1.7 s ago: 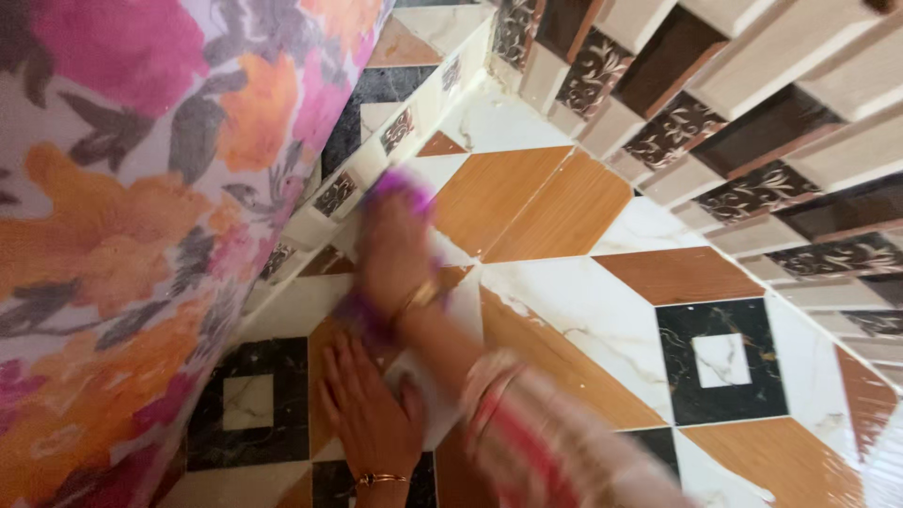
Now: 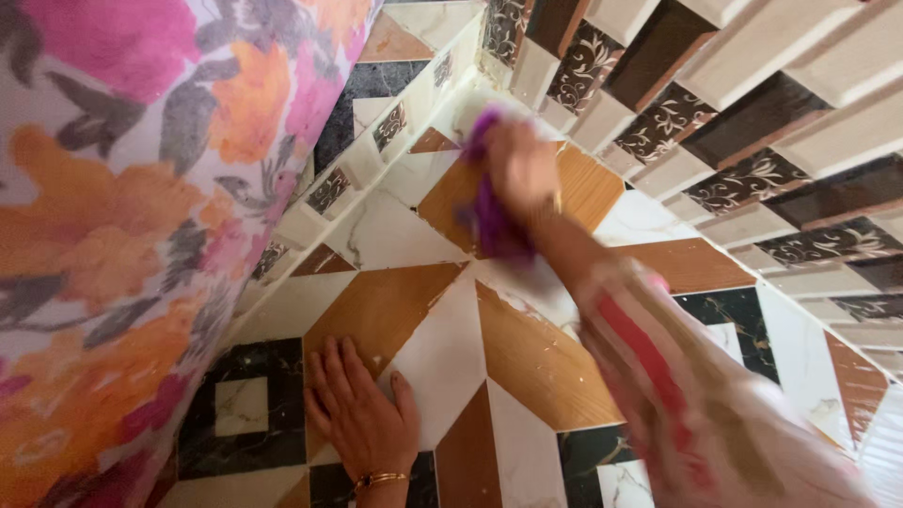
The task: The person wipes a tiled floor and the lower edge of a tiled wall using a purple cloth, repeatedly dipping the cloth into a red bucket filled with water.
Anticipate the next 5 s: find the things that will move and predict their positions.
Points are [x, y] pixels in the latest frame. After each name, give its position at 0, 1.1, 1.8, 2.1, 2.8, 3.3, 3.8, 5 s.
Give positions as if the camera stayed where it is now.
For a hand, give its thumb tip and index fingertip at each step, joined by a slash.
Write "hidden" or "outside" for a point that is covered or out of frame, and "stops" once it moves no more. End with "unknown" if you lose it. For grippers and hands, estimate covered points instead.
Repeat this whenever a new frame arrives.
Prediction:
purple cloth: [501, 183] outside outside outside outside outside outside outside
left hand: [391, 373]/[339, 339] [420, 399]/[363, 360] outside outside outside outside outside outside
right hand: [491, 158]/[486, 148] outside outside outside outside outside outside outside

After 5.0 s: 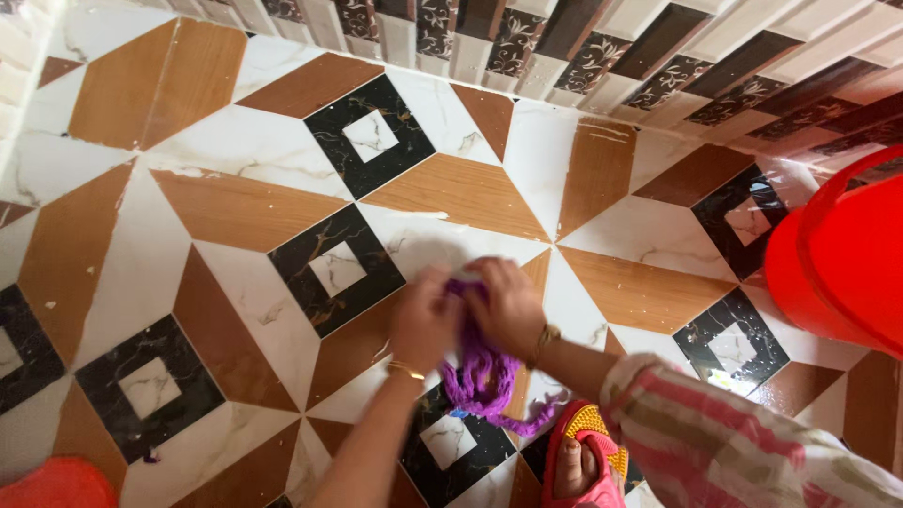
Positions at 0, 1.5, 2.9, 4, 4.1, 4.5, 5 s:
purple cloth: [483, 360] [571, 302] [564, 336] [527, 328] [516, 290] [630, 246] [624, 228]
left hand: [455, 301]/[446, 276] [414, 316]/[382, 274] [446, 330]/[429, 278] [457, 332]/[441, 277] [456, 332]/[440, 280] stops
right hand: [466, 297]/[467, 272] [555, 305]/[548, 288] [548, 303]/[545, 263] [500, 328]/[475, 289] [521, 308]/[509, 276] [587, 239]/[604, 211] [589, 227]/[602, 187]

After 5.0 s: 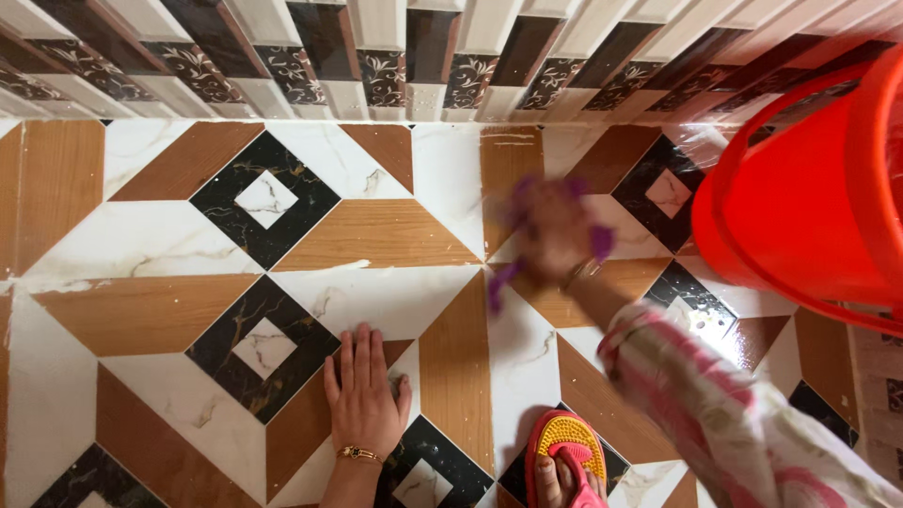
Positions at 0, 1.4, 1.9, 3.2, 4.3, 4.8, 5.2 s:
purple cloth: [550, 229] [487, 248] [416, 301] [465, 177] [516, 278] [698, 325] [690, 298]
left hand: [404, 378]/[374, 330] [401, 379]/[376, 331] [311, 374]/[288, 339] [375, 288]/[324, 245] [450, 321]/[428, 271] [474, 338]/[460, 285] [493, 347]/[489, 287]
right hand: [517, 234]/[520, 192] [452, 271]/[439, 218] [403, 348]/[371, 308] [411, 175]/[431, 143] [498, 315]/[484, 265] [661, 310]/[677, 288] [657, 281]/[671, 253]

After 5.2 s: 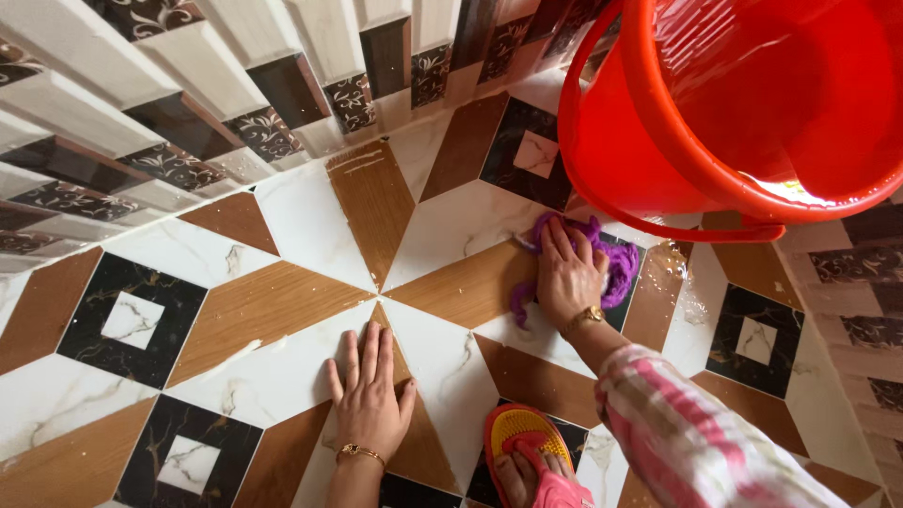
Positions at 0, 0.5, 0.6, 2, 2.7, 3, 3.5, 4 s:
purple cloth: [578, 261] [581, 259] [578, 257] [573, 256] [434, 287] [505, 233] [335, 454] [210, 283]
left hand: [411, 386]/[384, 331] [413, 389]/[386, 332] [414, 390]/[386, 333] [429, 393]/[386, 336] [426, 400]/[385, 335] [307, 426]/[243, 396] outside outside
right hand: [543, 256]/[546, 225] [550, 252]/[551, 214] [546, 252]/[549, 216] [533, 256]/[559, 216] [413, 299]/[394, 266] [455, 230]/[458, 195] [342, 489]/[303, 503] [158, 305]/[133, 273]

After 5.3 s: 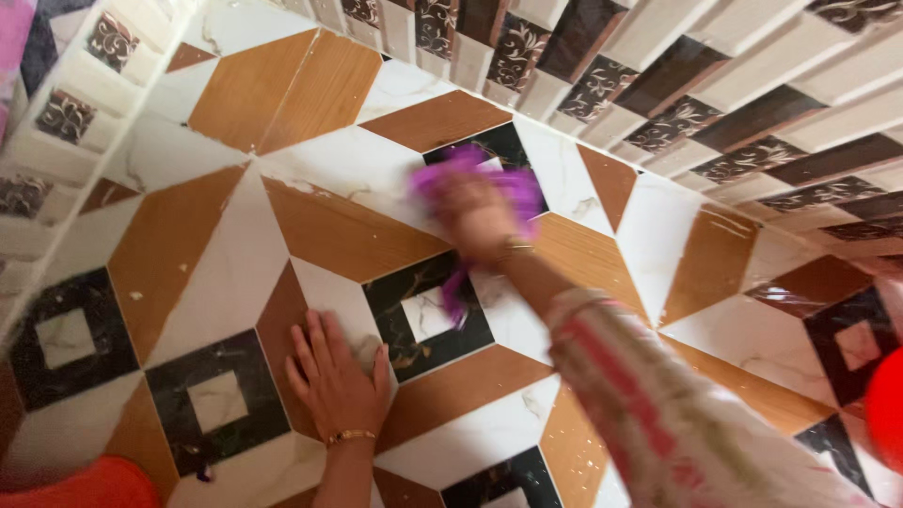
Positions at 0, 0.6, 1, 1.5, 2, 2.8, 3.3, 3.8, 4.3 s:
purple cloth: [477, 202] [405, 475] [574, 223] [350, 246] [483, 460] outside outside outside outside
left hand: [382, 346]/[323, 313] [316, 374]/[290, 337] [237, 397]/[166, 401] [319, 328]/[274, 278] [318, 308]/[283, 250] [617, 424]/[623, 367] [537, 497]/[557, 452] outside/[556, 457] [537, 474]/[523, 426]
right hand: [450, 232]/[436, 206] outside/[359, 507] [536, 223]/[530, 191] [319, 266]/[303, 231] [440, 457]/[445, 416] outside/[778, 495] outside [804, 491]/[848, 477] outside

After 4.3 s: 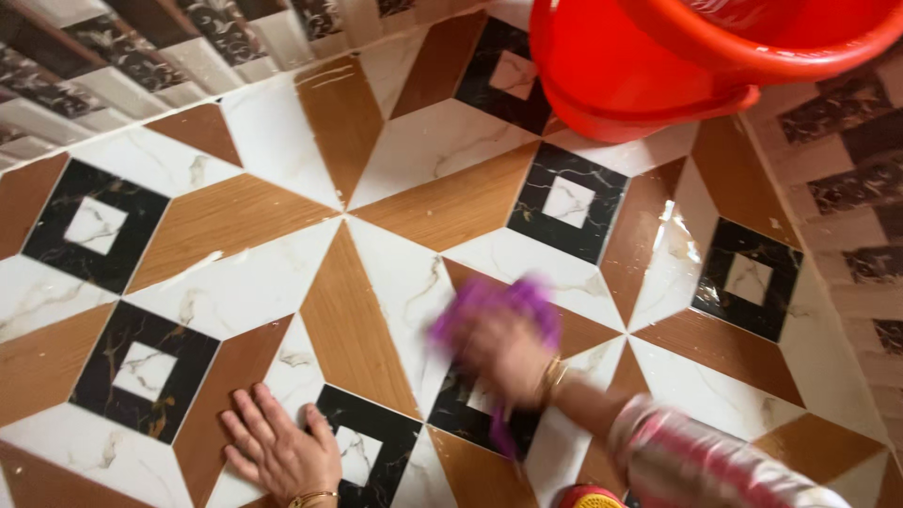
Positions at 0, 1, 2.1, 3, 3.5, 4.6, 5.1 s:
purple cloth: [497, 332] [473, 228] [473, 227] [447, 241] [402, 241] [410, 167] [320, 306]
left hand: [310, 407]/[257, 388] [313, 401]/[256, 378] [301, 364]/[246, 342] [299, 365]/[246, 344] [298, 365]/[243, 345] [297, 362]/[246, 344] [269, 381]/[216, 357]
right hand: [473, 365]/[450, 341] [431, 211]/[432, 206] [440, 206]/[440, 205] [411, 266]/[407, 265] [363, 270]/[366, 268] [400, 191]/[386, 165] [314, 354]/[299, 324]

